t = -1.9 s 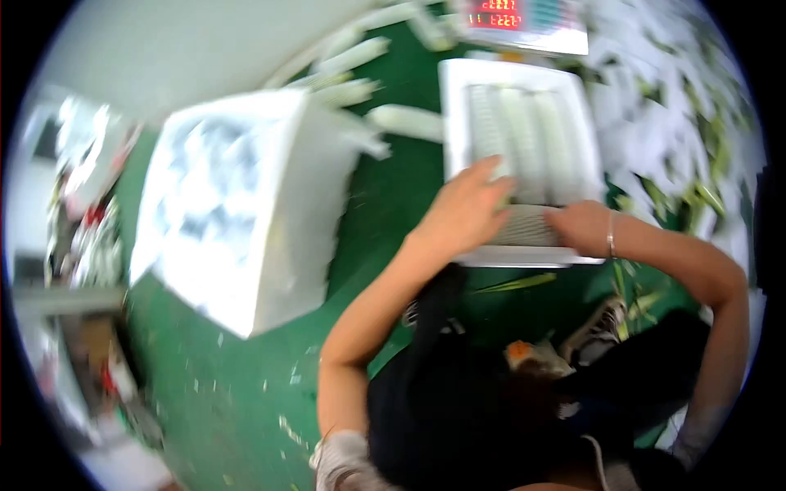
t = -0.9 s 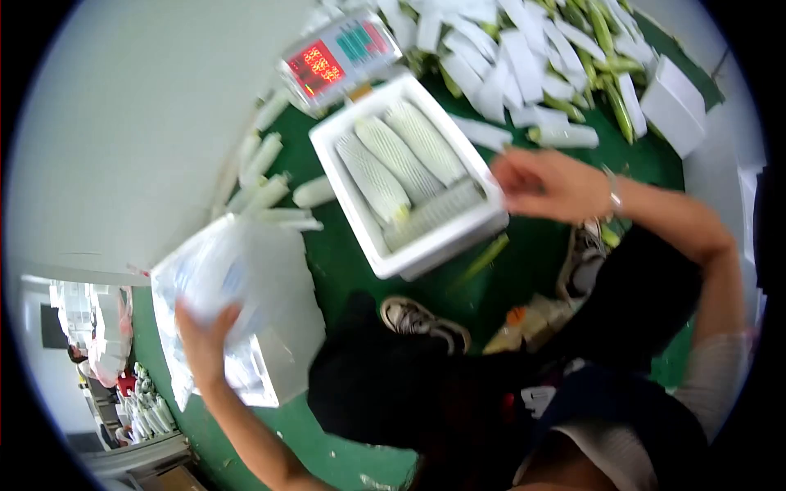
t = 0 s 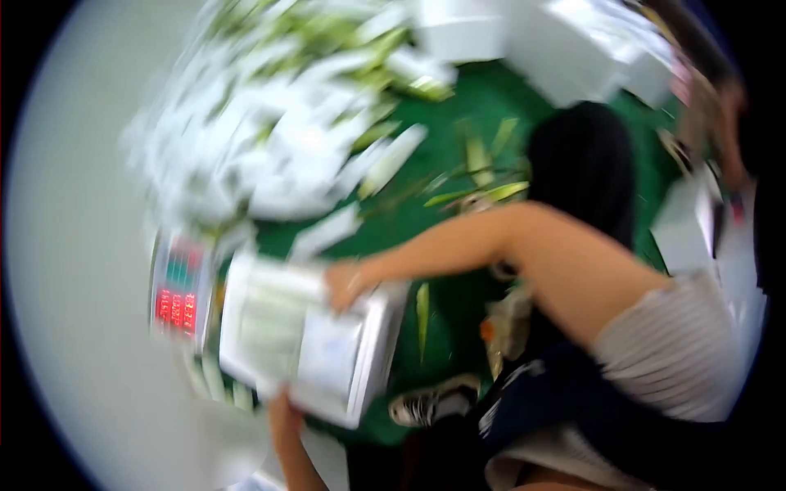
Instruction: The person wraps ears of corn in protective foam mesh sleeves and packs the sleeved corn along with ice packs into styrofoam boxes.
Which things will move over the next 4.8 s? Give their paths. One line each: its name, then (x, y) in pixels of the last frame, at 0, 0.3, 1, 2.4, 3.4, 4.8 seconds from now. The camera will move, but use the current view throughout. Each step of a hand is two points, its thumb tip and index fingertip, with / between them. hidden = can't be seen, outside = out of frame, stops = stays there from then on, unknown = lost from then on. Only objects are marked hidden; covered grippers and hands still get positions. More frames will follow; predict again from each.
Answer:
white styrofoam box: (307, 338) (365, 310) (709, 54) (757, 221) (750, 234) (750, 234)
white and blue ice pack: (329, 352) (396, 346) (707, 81) hidden hidden hidden
left hand: (288, 387)/(291, 380) (313, 379)/(310, 383) unknown
right hand: (339, 317)/(347, 298) (431, 292)/(435, 280) unknown

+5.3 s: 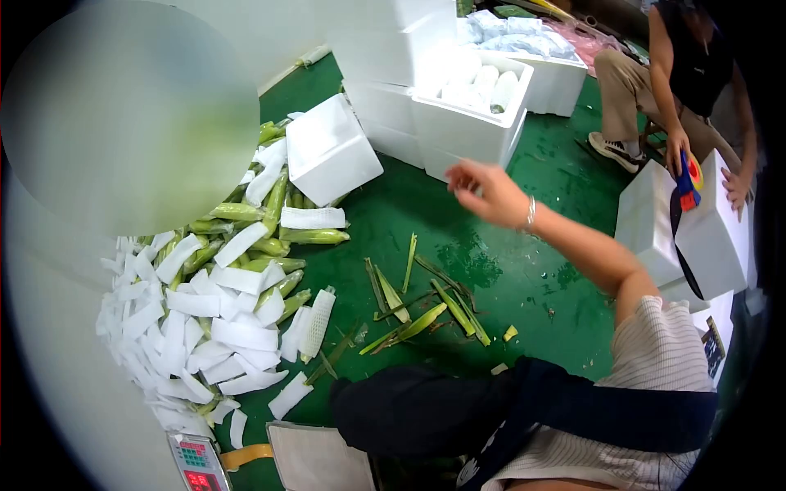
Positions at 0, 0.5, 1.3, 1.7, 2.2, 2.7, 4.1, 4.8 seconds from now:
white styrofoam box: (332, 150) (317, 157) (289, 458) (300, 463) stops
corn in foam mesh sleeve: (317, 324) (317, 324) (317, 324) (309, 328) (347, 321) (342, 325) stops
ear of corn: hidden hidden hidden hidden hidden hidden (243, 288) (289, 288)
white foam mesh sleeve: hidden hidden hidden hidden hidden (203, 362) (263, 308) (289, 288)

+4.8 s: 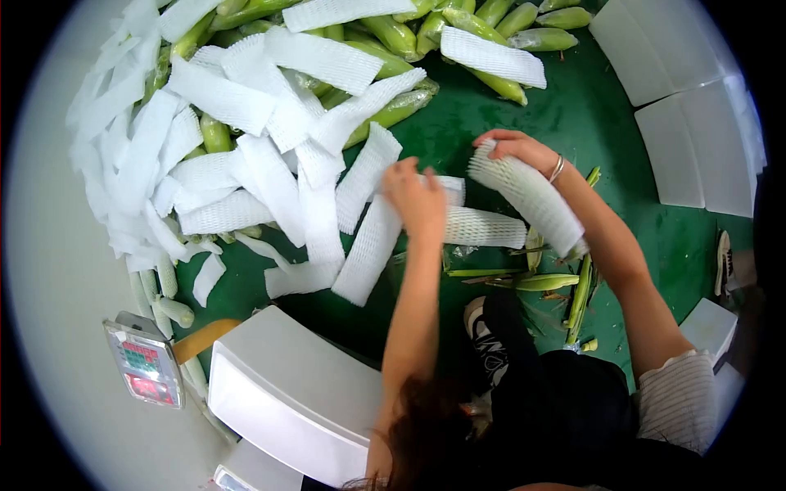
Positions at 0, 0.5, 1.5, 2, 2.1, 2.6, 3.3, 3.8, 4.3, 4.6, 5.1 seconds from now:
ear of corn: hidden hidden (347, 124) (413, 211) (400, 191) (421, 140) (418, 245) (477, 234) (527, 278) stops
white foam mesh sleeve: (445, 190) (379, 193) (380, 126) (389, 242) (383, 219) (443, 161) (420, 236) (478, 238) (527, 278) stops
white foam mesh sleeve: hidden hidden (435, 163) (435, 163) (435, 163) (435, 163) (435, 163) (461, 162) (450, 157) (449, 249) (374, 134)
left hand: (426, 173)/(410, 163) (356, 189)/(340, 169) (377, 118)/(366, 114) (387, 184)/(406, 170) (377, 191)/(391, 178) (385, 120)/(400, 123) (388, 199)/(392, 209) (494, 245)/(477, 230) (383, 191)/(373, 167) (315, 248)/(304, 231) (330, 123)/(330, 117)
right hand: (491, 154)/(476, 147) (417, 200)/(413, 182) (393, 93)/(403, 82) (397, 159)/(406, 151) (385, 143)/(396, 144) (411, 106)/(413, 117) (434, 182)/(437, 188) (479, 153)/(489, 135) (502, 128)/(496, 131) (453, 161)/(452, 161) (390, 102)/(377, 111)

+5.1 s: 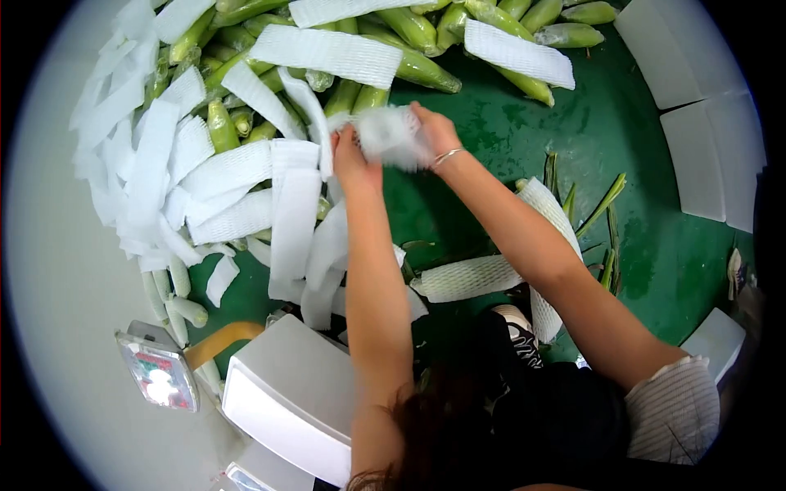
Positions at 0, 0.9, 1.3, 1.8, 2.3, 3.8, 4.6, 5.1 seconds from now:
ear of corn: (372, 98) (449, 97) (442, 143) (469, 211) stops
white foam mesh sleeve: (393, 135) (461, 105) (439, 155) (469, 211) stops
ear of corn: (526, 85) (526, 85) (526, 85) (526, 85) (526, 85) (506, 94) (544, 165) (544, 165)
white foam mesh sleeve: (519, 54) (519, 54) (519, 54) (513, 122) (535, 76) (513, 100) (544, 165) (544, 165)
white foam mesh sleeve: hidden hidden hidden hidden hidden (325, 53) (349, 100) (385, 152)
left hand: (345, 124)/(346, 118) (414, 82)/(426, 88) (397, 127)/(397, 115) (476, 179)/(456, 165) (518, 65)/(503, 66) (519, 138)/(514, 133) (350, 188)/(327, 177) (349, 157)/(356, 149)
right hand: (410, 100)/(396, 110) (445, 73)/(455, 81) (461, 158)/(459, 148) (559, 67)/(565, 30) (563, 63)/(553, 63) (534, 100)/(531, 90) (361, 116)/(344, 82) (360, 159)/(358, 148)

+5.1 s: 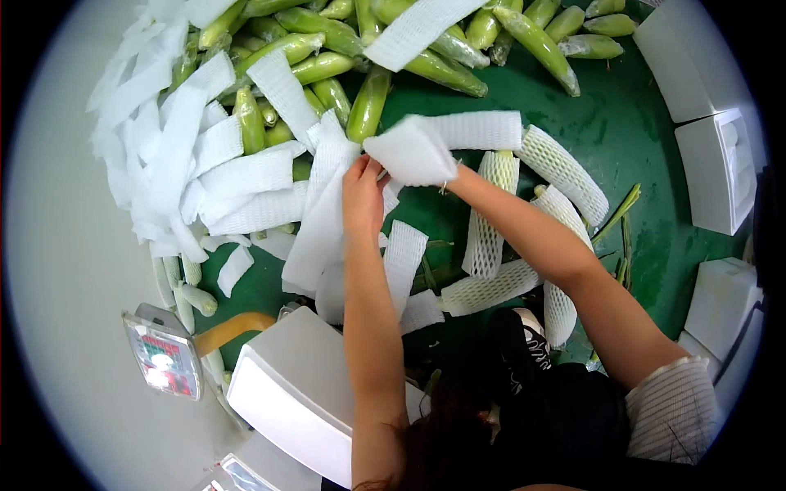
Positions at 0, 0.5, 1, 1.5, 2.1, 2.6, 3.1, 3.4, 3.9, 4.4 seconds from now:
ear of corn: (559, 313) (559, 313) (559, 313) (559, 313) (559, 313) (559, 313) (601, 244) (614, 280) (297, 462) hidden
white foam mesh sleeve: (559, 313) (559, 313) (559, 313) (559, 313) (559, 313) (559, 313) (601, 244) (614, 280) (297, 462) hidden
ear of corn: (368, 104) (377, 99) (385, 94) (406, 140) (377, 115) (531, 356) (576, 275) (555, 318) outside hidden
white foam mesh sleeve: (411, 150) (357, 88) (382, 143) (379, 154) (375, 115) (532, 356) (576, 277) (554, 314) outside hidden
left hand: (377, 153)/(383, 146) (330, 97)/(343, 85) (365, 128)/(380, 136) (379, 153)/(376, 142) (353, 135)/(348, 125) (494, 331)/(479, 264) (571, 260)/(560, 243) (572, 323)/(555, 275) (274, 456)/(278, 433) (332, 476)/(309, 473)
right hand: (386, 156)/(383, 145) (390, 85)/(383, 83) (390, 130)/(405, 139) (413, 104)/(414, 117) (398, 132)/(397, 139) (570, 329)/(592, 300) (606, 292)/(604, 247) (606, 328)/(598, 260) (299, 482)/(309, 453) (537, 280)/(543, 231)

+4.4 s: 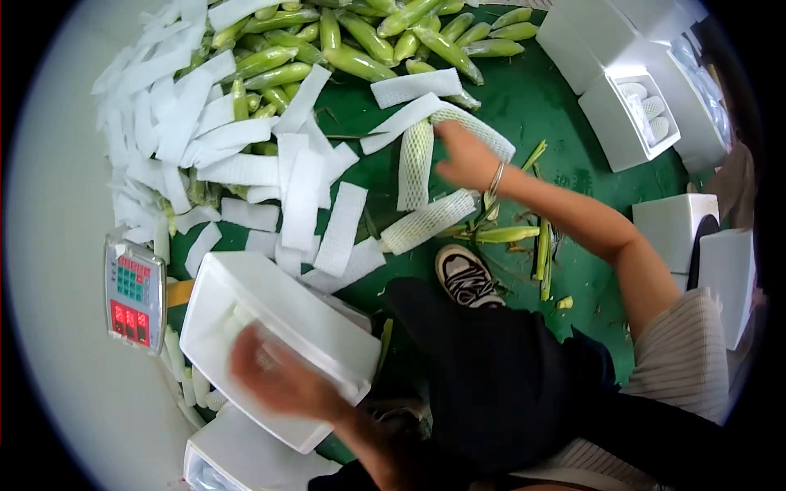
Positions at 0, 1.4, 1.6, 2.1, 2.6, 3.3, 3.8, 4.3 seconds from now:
white styrofoam box: (280, 346) (280, 346) (280, 346) (280, 346) (265, 361) (288, 319) (277, 348) (277, 348)
corn in foam mesh sleeve: (427, 222) (291, 267) (217, 378) (234, 369) (245, 375) stops
ear of corn: (415, 163) hidden (253, 354) (245, 344) (251, 343) stops
white foam mesh sleeve: (415, 163) hidden (253, 354) (245, 344) (251, 343) stops
ear of corn: (476, 130) (384, 105) (244, 298) (259, 314) (251, 314) stops
white foam mesh sleeve: (476, 130) (390, 111) (254, 304) (259, 314) (251, 314) stops
corn in foam mesh sleeve: hidden hidden hidden hidden hidden (156, 321) (156, 321) (153, 297)
left hand: (278, 329)/(255, 322) (259, 322)/(235, 278) (197, 399)/(180, 364) (235, 412)/(238, 398) (250, 447)/(238, 441) (335, 432)/(326, 428) (222, 407)/(216, 405) (174, 282)/(163, 279)
right hand: (443, 173)/(438, 136) (341, 154)/(319, 162) (228, 388)/(201, 341) (258, 340)/(235, 368) (323, 431)/(294, 425) (339, 372)/(328, 354) (264, 385)/(222, 368) (251, 366)/(244, 365)

